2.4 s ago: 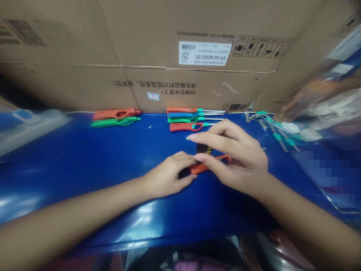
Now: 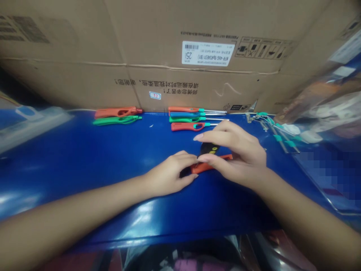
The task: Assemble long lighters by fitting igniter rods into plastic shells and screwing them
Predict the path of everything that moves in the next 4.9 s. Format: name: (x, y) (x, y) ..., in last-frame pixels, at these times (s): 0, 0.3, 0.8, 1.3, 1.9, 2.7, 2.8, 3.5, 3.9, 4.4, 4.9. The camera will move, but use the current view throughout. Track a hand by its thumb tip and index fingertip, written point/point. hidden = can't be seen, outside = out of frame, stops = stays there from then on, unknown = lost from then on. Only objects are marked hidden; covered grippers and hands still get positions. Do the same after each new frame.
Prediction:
black and yellow screwdriver: (208, 149) (204, 150) (211, 143) (204, 144) (201, 156) (209, 146) (211, 145) (231, 142) (278, 106) (252, 131) (254, 133)
assembled orange long lighter: (209, 165) (211, 165) (213, 164) (212, 164) (215, 161) (213, 164) (212, 164) (211, 164) (210, 161) (199, 132) (194, 125)
left hand: (197, 175)/(202, 171) (197, 175)/(203, 170) (197, 176)/(206, 165) (197, 175)/(205, 168) (198, 174)/(203, 171) (197, 176)/(205, 168) (197, 175)/(205, 168) (198, 174)/(206, 162) (189, 167)/(195, 152) (183, 136)/(182, 132) (180, 121)/(179, 117)
right hand: (202, 155)/(196, 141) (206, 153)/(194, 144) (207, 144)/(198, 130) (210, 148)/(197, 129) (199, 164)/(190, 149) (210, 149)/(198, 139) (211, 149)/(196, 132) (215, 142)/(202, 134) (267, 108)/(272, 104) (253, 140)/(246, 135) (227, 137)/(223, 133)

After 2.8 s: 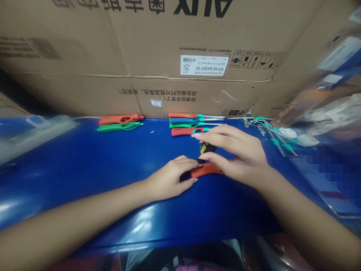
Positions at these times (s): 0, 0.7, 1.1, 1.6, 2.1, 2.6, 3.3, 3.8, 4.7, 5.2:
black and yellow screwdriver: (205, 151) (222, 148) (271, 112) (249, 135) (251, 137) stops
assembled orange long lighter: (211, 169) (210, 169) (209, 165) (198, 137) (193, 130) stops
orange lighter shell half: (120, 118) (120, 118) (120, 118) (120, 118) (120, 118) (120, 118) (131, 114) (167, 129) (193, 155) (192, 156)
orange lighter shell half: (120, 120) (120, 120) (120, 120) (120, 120) (120, 120) (120, 120) (131, 115) (171, 126) (194, 159) (198, 166)
left hand: (196, 180)/(204, 173) (197, 178)/(205, 166) (189, 172)/(194, 157) (183, 141)/(182, 138) (179, 127)/(179, 123) (143, 130)/(141, 126) (132, 119)/(131, 117) (167, 143)/(171, 138) (179, 165)/(181, 148) (174, 163)/(180, 149)
right hand: (207, 154)/(194, 139) (211, 148)/(199, 140) (261, 114)/(265, 111) (251, 144)/(244, 139) (225, 141)/(221, 137) (215, 149)/(209, 148) (211, 152)/(205, 153) (208, 156)/(197, 147) (209, 150)/(210, 156) (214, 156)/(218, 162)

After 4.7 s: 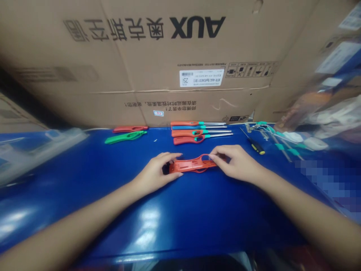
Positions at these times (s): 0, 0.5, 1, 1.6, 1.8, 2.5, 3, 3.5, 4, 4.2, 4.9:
orange lighter shell half: (192, 163) (191, 164) (190, 165) (192, 166) (192, 165) (193, 165) (193, 165) (191, 164) (186, 157) stops
orange lighter shell half: (192, 169) (197, 175) (194, 183) (194, 182) (194, 181) (196, 181) (196, 183) (193, 179) (191, 176) (187, 172) (187, 172)
metal igniter rod with wires: hidden hidden hidden hidden hidden hidden hidden (283, 133) (234, 131) (221, 137) (207, 167)
left hand: (181, 173)/(183, 155) (176, 170)/(182, 157) (180, 179)/(188, 169) (177, 177)/(191, 171) (177, 178)/(191, 171) (179, 181)/(190, 172) (183, 190)/(190, 181) (182, 186)/(186, 180) (185, 182)/(188, 174) (181, 178)/(185, 173) (180, 169)/(183, 164)
right hand: (210, 157)/(212, 163) (215, 163)/(220, 169) (207, 177)/(202, 171) (206, 178)/(207, 176) (206, 176)/(206, 174) (213, 159)/(210, 159) (276, 135)/(277, 133) (279, 132)/(280, 131) (234, 133)/(232, 133) (223, 142)/(221, 142) (209, 169)/(210, 171)

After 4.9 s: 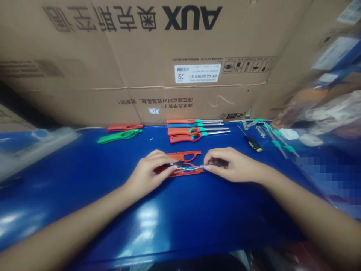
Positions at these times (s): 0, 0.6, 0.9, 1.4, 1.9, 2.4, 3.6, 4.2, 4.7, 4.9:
left hand: (176, 168)/(180, 163) (176, 169)/(182, 163) (177, 170)/(183, 165) (177, 170)/(183, 165) (177, 169)/(185, 164) (176, 169)/(184, 165) (178, 173)/(184, 168) stops
right hand: (206, 168)/(207, 169) (207, 168)/(208, 168) (206, 164)/(207, 165) (206, 167)/(203, 166) (207, 169)/(203, 170) (207, 173)/(205, 172) (204, 169)/(205, 172) (207, 173)/(209, 176) stops

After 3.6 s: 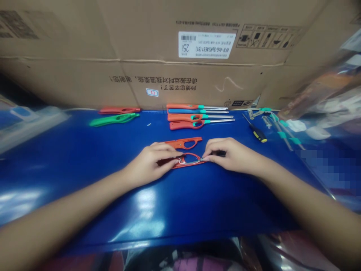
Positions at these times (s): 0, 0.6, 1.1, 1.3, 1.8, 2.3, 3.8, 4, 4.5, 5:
right hand: (205, 158)/(206, 161) (208, 162)/(210, 165) (209, 162)/(210, 166) (209, 162)/(210, 165) (209, 165)/(208, 170) (207, 163)/(206, 165) (195, 166)/(195, 165) (196, 167)/(197, 166) (196, 165)/(197, 167) (199, 167)/(199, 169)

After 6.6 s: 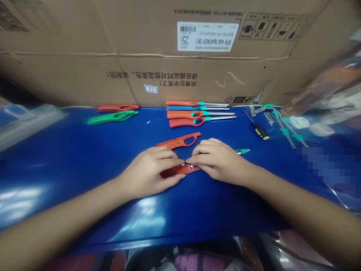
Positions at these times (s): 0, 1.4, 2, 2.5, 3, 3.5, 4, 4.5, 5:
orange lighter shell half: (182, 169) (188, 168) (186, 165) (185, 166) (185, 166) (186, 165) (187, 164) (189, 163) (186, 162)
metal igniter rod with wires: (200, 165) (203, 162) (206, 165) (207, 168) (208, 169) (208, 166) (209, 163) (206, 160) (224, 160)
left hand: (182, 175)/(185, 167) (185, 175)/(188, 167) (178, 172)/(183, 166) (177, 172)/(189, 170) (176, 172)/(187, 169) (176, 173)/(188, 169) (177, 172)/(188, 168) (174, 171)/(185, 164) (175, 167)/(186, 156)
right hand: (195, 162)/(188, 165) (194, 162)/(199, 163) (201, 169)/(197, 169) (204, 172)/(202, 175) (201, 176)/(206, 175) (202, 174)/(204, 170) (204, 168)/(203, 166) (200, 161)/(190, 158) (243, 117)/(240, 111)

